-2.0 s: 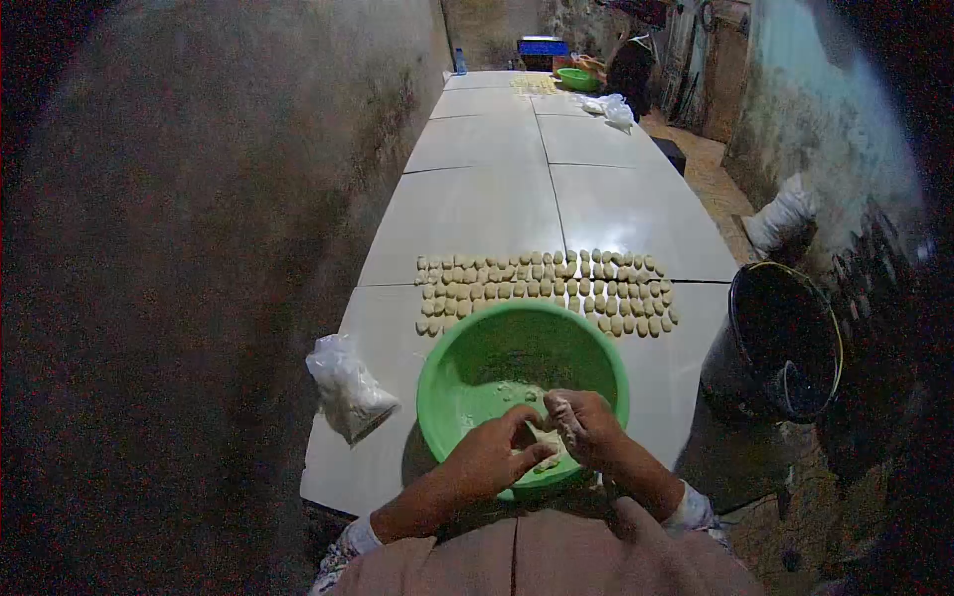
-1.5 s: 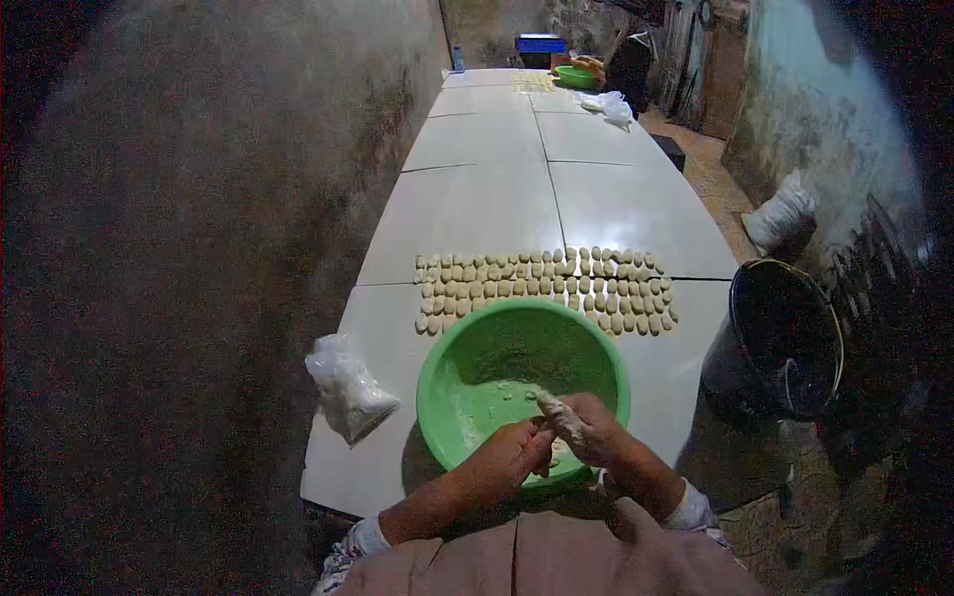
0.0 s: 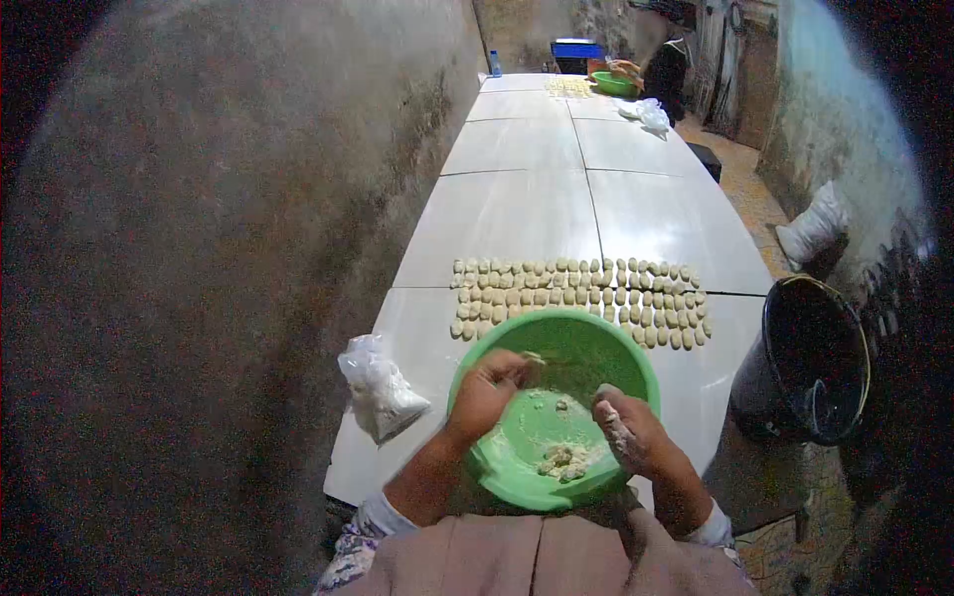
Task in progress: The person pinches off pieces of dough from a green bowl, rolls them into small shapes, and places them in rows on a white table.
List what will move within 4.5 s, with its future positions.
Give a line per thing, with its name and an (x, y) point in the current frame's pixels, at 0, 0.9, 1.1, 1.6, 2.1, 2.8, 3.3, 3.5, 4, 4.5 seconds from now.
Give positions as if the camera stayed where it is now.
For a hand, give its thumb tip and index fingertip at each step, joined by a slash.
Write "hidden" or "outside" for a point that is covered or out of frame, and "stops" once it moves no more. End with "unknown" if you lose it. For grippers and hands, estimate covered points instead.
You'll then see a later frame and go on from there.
small oval dough piece: (532, 359) (460, 295) stops
left hand: (525, 373)/(531, 360) (446, 296)/(443, 296) (457, 280)/(440, 272) (561, 452)/(566, 436) (576, 450)/(568, 435) (567, 436)/(574, 447) (574, 436)/(569, 431) (564, 441)/(566, 440) (565, 464)/(567, 430) (541, 419)/(567, 417)
right hand: (591, 407)/(596, 405) (595, 437)/(606, 435) (594, 436)/(606, 434) (607, 436)/(613, 428) (587, 452)/(586, 429) (585, 440)/(577, 417) (574, 437)/(575, 421) (628, 377)/(629, 371) (595, 406)/(589, 428) (553, 442)/(546, 416)

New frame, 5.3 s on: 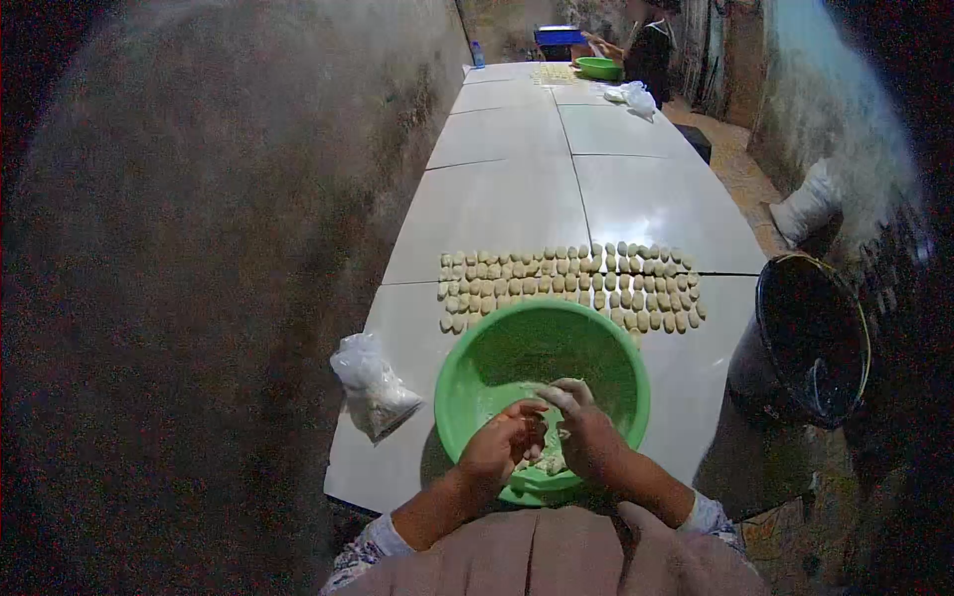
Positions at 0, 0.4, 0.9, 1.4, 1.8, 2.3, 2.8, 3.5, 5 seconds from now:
left hand: (522, 401)/(539, 408) (501, 395)/(513, 410) (526, 397)/(555, 389) (461, 385)/(520, 372) (528, 399)/(554, 382) (535, 405)/(555, 408) (535, 424)/(554, 438) (543, 424)/(556, 431) (528, 417)/(546, 421)
right hand: (568, 422)/(543, 385) (558, 429)/(538, 404) (538, 451)/(534, 430) (521, 447)/(518, 421) (554, 399)/(554, 388) (551, 414)/(544, 395) (542, 442)/(549, 423) (543, 426)/(547, 416) (543, 430)/(533, 414)

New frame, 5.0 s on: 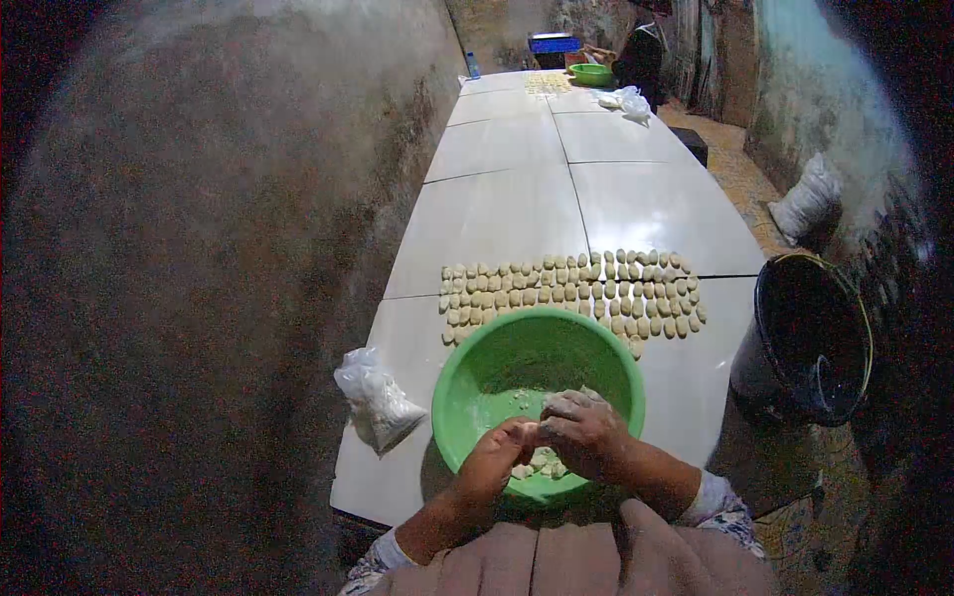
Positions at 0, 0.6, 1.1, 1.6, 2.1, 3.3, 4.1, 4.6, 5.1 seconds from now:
small oval dough piece: (529, 429) hidden hidden hidden (531, 429) (549, 441) stops
left hand: (530, 428)/(548, 431) (477, 404)/(484, 428) (524, 396)/(529, 371) (460, 372)/(509, 324) (480, 391)/(548, 378) (535, 415)/(550, 428) (548, 428)/(566, 425) (543, 422)/(554, 412) (558, 444)/(562, 460)
right hand: (545, 440)/(534, 425) (569, 417)/(551, 408) (526, 369)/(530, 318) (487, 382)/(515, 313) (550, 359)/(538, 339) (560, 447)/(541, 408) (554, 444)/(541, 412) (561, 435)/(562, 421) (548, 424)/(553, 440)

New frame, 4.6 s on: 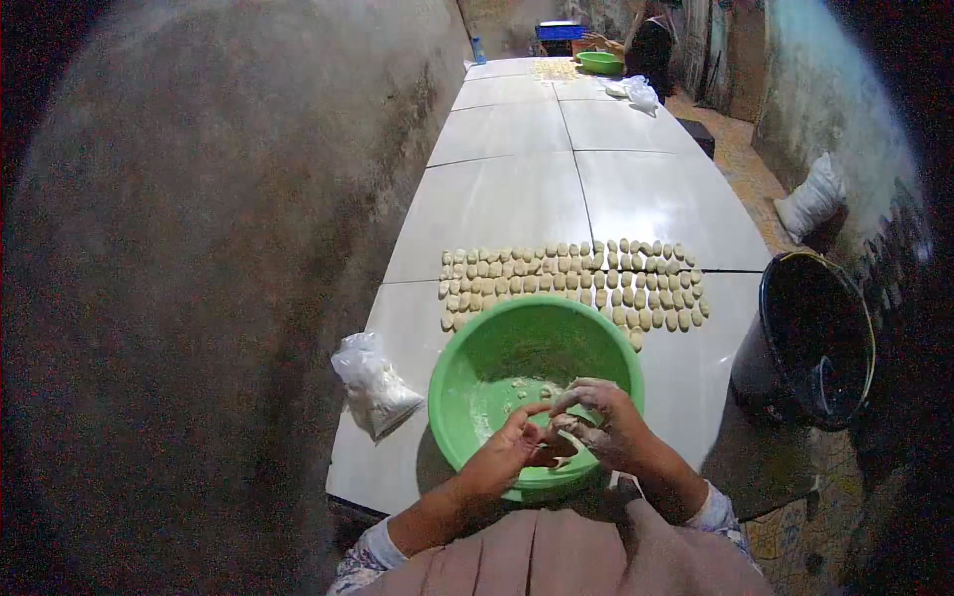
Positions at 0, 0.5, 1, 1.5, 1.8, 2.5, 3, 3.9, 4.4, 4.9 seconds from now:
small oval dough piece: (548, 425) (550, 427) (552, 429) (456, 336) (412, 291) (434, 310) stops
small dough lump: hidden hidden hidden hidden (515, 454) (515, 454) (515, 454) (545, 457) (538, 436) hidden
left hand: (541, 414)/(553, 403) (555, 437)/(559, 453) (546, 427)/(557, 450) (555, 423)/(552, 420) (418, 298)/(416, 290) (431, 303)/(427, 305) (537, 354)/(538, 330) (562, 455)/(568, 446) (533, 427)/(556, 428) (530, 438)/(564, 459)
right hand: (558, 427)/(560, 413) (546, 416)/(550, 432) (562, 404)/(551, 433) (557, 417)/(552, 413) (572, 436)/(578, 424) (576, 436)/(581, 425) (599, 399)/(603, 394) (583, 446)/(570, 434) (584, 447)/(572, 435) (564, 451)/(558, 443)

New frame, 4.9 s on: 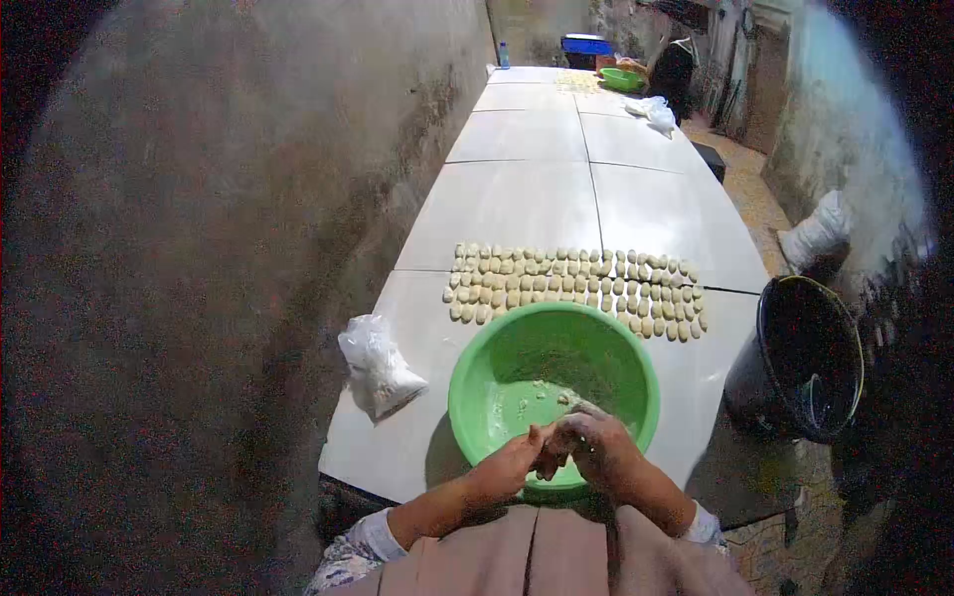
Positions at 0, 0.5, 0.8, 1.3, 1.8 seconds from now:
left hand: (540, 419)/(567, 446) (546, 432)/(563, 427) (560, 434)/(574, 445) (540, 429)/(535, 452) (556, 424)/(577, 414)

